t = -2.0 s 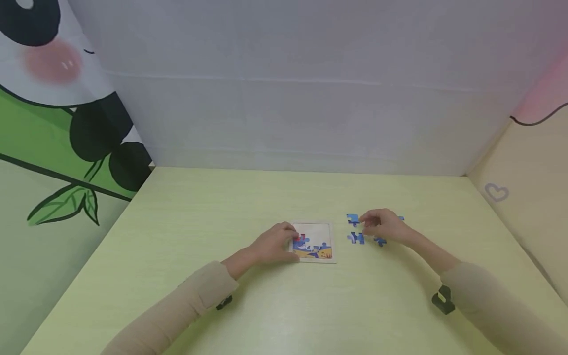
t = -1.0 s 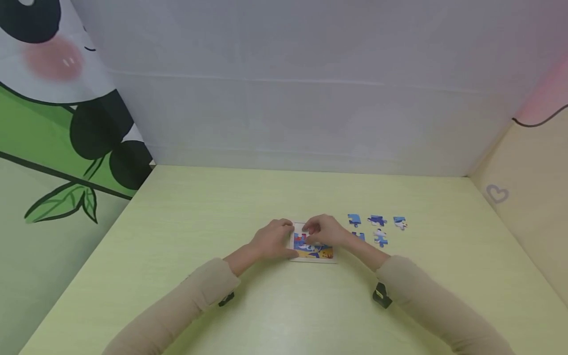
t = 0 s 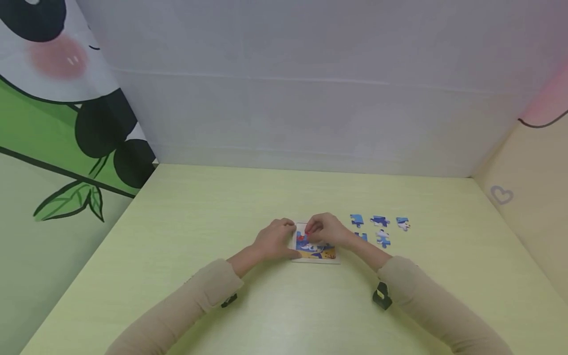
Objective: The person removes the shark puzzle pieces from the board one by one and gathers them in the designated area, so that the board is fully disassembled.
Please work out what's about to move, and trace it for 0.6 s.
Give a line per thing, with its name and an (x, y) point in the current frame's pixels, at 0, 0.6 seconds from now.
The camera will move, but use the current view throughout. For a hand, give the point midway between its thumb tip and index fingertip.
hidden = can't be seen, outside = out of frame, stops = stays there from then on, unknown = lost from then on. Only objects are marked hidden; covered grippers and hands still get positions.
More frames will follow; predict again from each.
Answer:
red and blue puzzle piece: (303, 238) (316, 234)

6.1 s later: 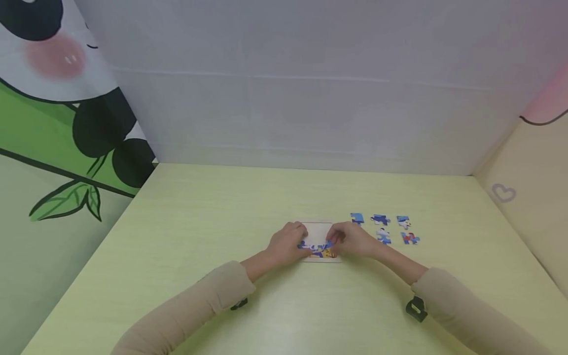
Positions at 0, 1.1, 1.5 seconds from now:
blue corner puzzle piece with orange fish: (330, 250) (365, 259) (366, 259)
right hand: (321, 246) (357, 253) (357, 253)

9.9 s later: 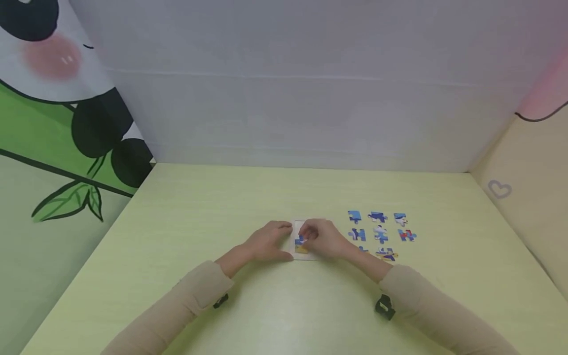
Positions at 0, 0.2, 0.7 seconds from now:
blue and sandy yellow corner puzzle piece: (301, 247) (309, 243) (359, 234)
right hand: (294, 241) (301, 236) (347, 230)

